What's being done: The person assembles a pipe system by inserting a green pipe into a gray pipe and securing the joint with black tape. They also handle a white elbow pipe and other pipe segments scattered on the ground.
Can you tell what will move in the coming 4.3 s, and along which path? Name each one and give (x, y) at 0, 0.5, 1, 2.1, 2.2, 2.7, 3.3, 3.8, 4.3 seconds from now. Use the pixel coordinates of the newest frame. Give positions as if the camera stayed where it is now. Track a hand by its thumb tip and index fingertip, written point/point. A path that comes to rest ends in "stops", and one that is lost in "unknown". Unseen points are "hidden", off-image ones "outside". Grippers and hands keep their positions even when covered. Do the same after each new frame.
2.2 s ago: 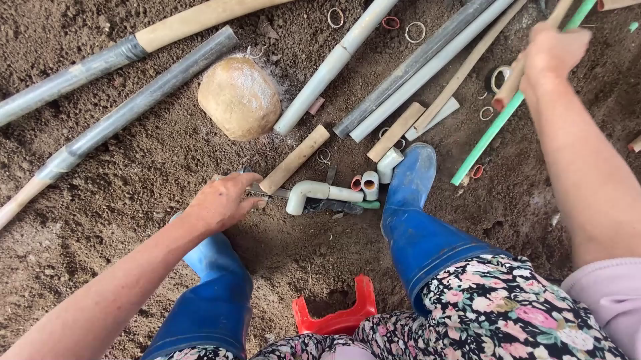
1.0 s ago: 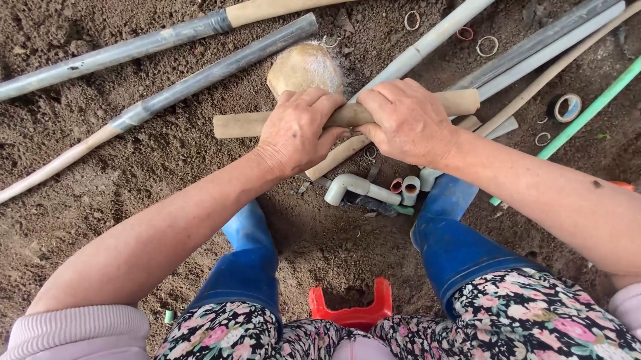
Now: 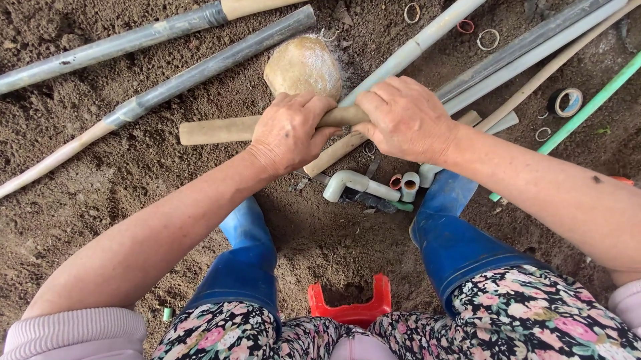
tan hose segment: (311, 121) (308, 118) (301, 137) (240, 163) (241, 162) (246, 163) (249, 164) (252, 164) (240, 160)
light gray pipe with coupling: (421, 44) (421, 44) (421, 44) (442, 31) (439, 28) (438, 27) (438, 32) (432, 42) (432, 57)
left hand: (337, 132)/(335, 106) (322, 135)/(320, 105) (335, 148)/(329, 126) (296, 139)/(299, 127) (299, 140)/(303, 127) (309, 135)/(304, 115) (317, 136)/(318, 107) (327, 131)/(323, 120) (330, 123)/(321, 101)
right hand: (356, 127)/(363, 106) (358, 127)/(361, 105) (350, 141)/(361, 129) (381, 95)/(373, 71) (375, 95)/(373, 69) (372, 92)/(366, 65) (376, 89)/(369, 69) (368, 98)/(358, 79) (371, 98)/(368, 79)

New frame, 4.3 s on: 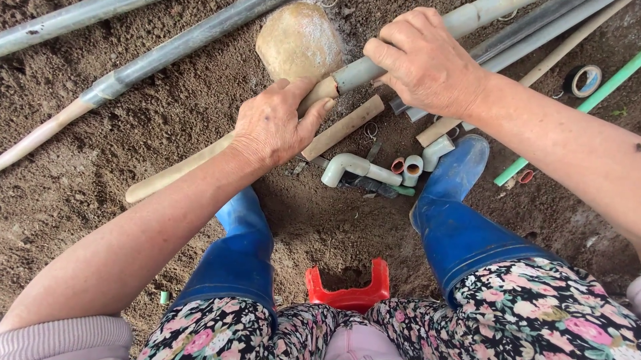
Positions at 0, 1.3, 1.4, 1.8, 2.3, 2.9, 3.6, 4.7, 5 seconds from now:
tan hose segment: (232, 143) (226, 146) (227, 146) (208, 143) (200, 139) (210, 135) (206, 129) stops
light gray pipe with coupling: (456, 23) (460, 35) (458, 33) outside (430, 4) stops
short gray pipe piece: (514, 108) (514, 108) (514, 108) (514, 108) (514, 108) (514, 108) (514, 108) (404, 98) (339, 98)
thin tan hose: (556, 56) (556, 56) (556, 56) (556, 56) (546, 67) (549, 70) (551, 65) stops
left hand: (331, 102)/(321, 77) (336, 122)/(327, 94) (335, 122)/(324, 92) (310, 141)/(304, 122) (291, 140)/(290, 119) (291, 130)/(286, 109) (289, 129)/(283, 107) (349, 140)/(335, 90) (335, 118)/(332, 91)
right hand: (377, 73)/(375, 51) (383, 100)/(374, 65) (382, 99)/(372, 65) (369, 55)/(353, 29) (565, 8)/(579, 21) (566, 33)/(561, 47) (535, 109)/(531, 97) (415, 71)/(421, 88) (363, 71)/(373, 80)

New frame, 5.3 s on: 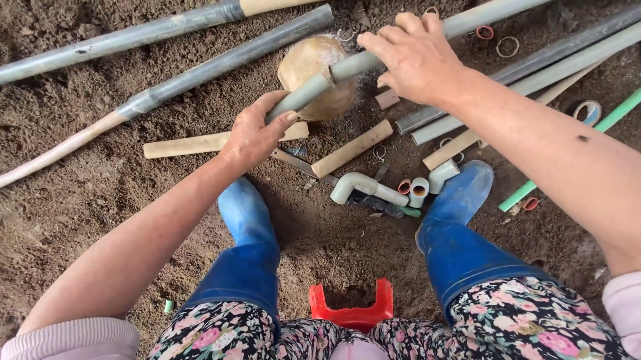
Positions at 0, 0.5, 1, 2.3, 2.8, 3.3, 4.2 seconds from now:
light gray pipe with coupling: (441, 30) (449, 39) hidden (387, 57) (387, 57) (388, 56) (396, 61)
short gray pipe piece: (298, 98) (305, 103) (305, 108) (315, 140) stops
white elbow pipe: (366, 185) (366, 185) (366, 185) (366, 165) (331, 179) (287, 123) (284, 115)
left hand: (294, 117)/(292, 96) (300, 117)/(299, 96) (300, 127)/(297, 102) (317, 167)/(318, 150) (344, 189)/(343, 150) (287, 137)/(288, 118) (283, 126)/(290, 108)
right hand: (378, 85)/(360, 45) (388, 89)/(378, 70) unknown

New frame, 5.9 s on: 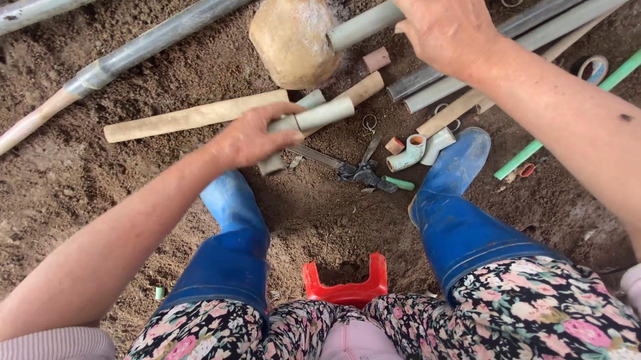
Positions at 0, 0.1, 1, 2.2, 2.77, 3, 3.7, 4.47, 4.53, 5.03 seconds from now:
white elbow pipe: (296, 123) (309, 136) (315, 135) stops
dark gray straight pipe: (511, 28) (511, 28) (511, 28) (502, 31) (500, 33) (504, 48) (512, 48) stops
light gray straight pipe: (526, 43) (526, 43) (567, 28) (639, 28) stops
green pipe: (606, 85) (606, 85) (606, 85) (606, 85) (606, 85) (606, 85) (595, 95) (601, 88) (618, 80) outside
left hand: (301, 138)/(305, 114) (305, 151)/(314, 122) (295, 143)/(296, 123) (291, 140)/(291, 119) (292, 139)/(290, 119) (291, 142)/(290, 121) (290, 145)/(289, 123) (288, 144)/(289, 124) (286, 144)/(287, 123) (215, 44)/(209, 17)

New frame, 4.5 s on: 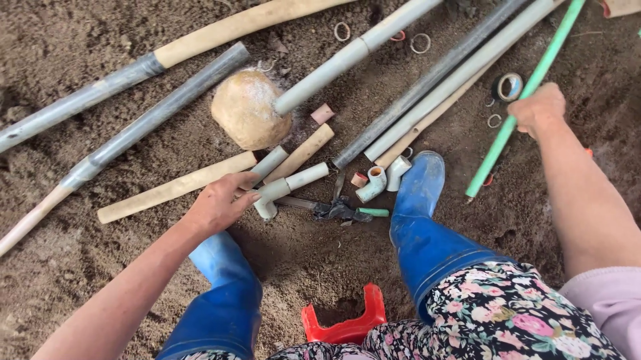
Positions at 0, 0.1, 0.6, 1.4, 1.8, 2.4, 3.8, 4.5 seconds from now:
light gray pipe with coupling: (361, 48) (361, 48) (361, 48) (361, 48) (361, 48) (361, 48) (361, 48) (385, 25)
green pipe: (526, 95) (541, 85) (535, 31) (386, 58) (375, 69) (358, 80) (305, 118) (235, 123)
dark gray pipe taped to pale hose: (128, 135) (128, 135) (128, 135) (123, 161) (127, 177) (125, 197) (122, 214) (81, 228)
left hand: (259, 195)/(259, 176) (257, 194)/(257, 175) (183, 124)/(175, 105) (141, 162)/(139, 148) (146, 181)/(145, 164) (141, 204)/(146, 191) (263, 157)/(262, 145) (170, 177)/(175, 166)
right hand: (514, 112)/(524, 107) (535, 96)/(559, 87) outside (393, 65)/(384, 44) (381, 75)/(371, 59) (372, 88)/(358, 78) (306, 138)/(297, 129) (376, 22)/(376, 34)

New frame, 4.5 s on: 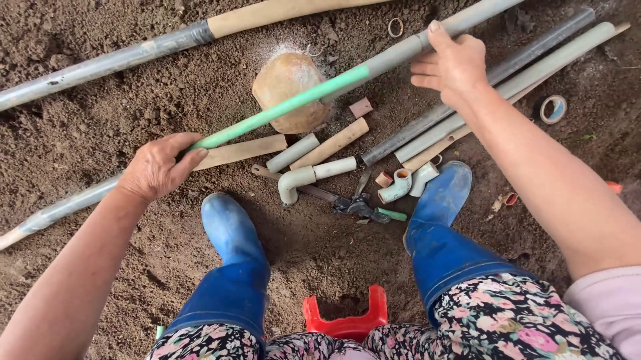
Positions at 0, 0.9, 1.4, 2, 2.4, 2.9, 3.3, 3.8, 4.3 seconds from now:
light gray pipe with coupling: (441, 32) (448, 27) (444, 38) (446, 41) (446, 43) (447, 44) (490, 42) (476, 41) (476, 42)
green pipe: (282, 108) (261, 130) (264, 145) (268, 155) (269, 156) (275, 147) (308, 104) (298, 105) (303, 110)
dark gray pipe taped to pale hose: (110, 187) (87, 242) (81, 255) (77, 274) (76, 275) (108, 241) (134, 158) (128, 159) (127, 177)
left hand: (202, 151)/(207, 141) (183, 189)/(191, 182) (190, 196)/(196, 191) (195, 208)/(203, 202) (195, 212)/(204, 206) (239, 170)/(240, 173) (290, 115)/(284, 111) (278, 119)/(278, 103) (280, 125)/(274, 117)
right hand: (433, 27)/(429, 39) (452, 12)/(454, 19) (448, 20)/(451, 28) (449, 26)/(454, 31) (450, 28)/(452, 33) (451, 29)/(458, 33) (500, 29)/(505, 34) (482, 23)/(481, 38) (478, 23)/(480, 31)

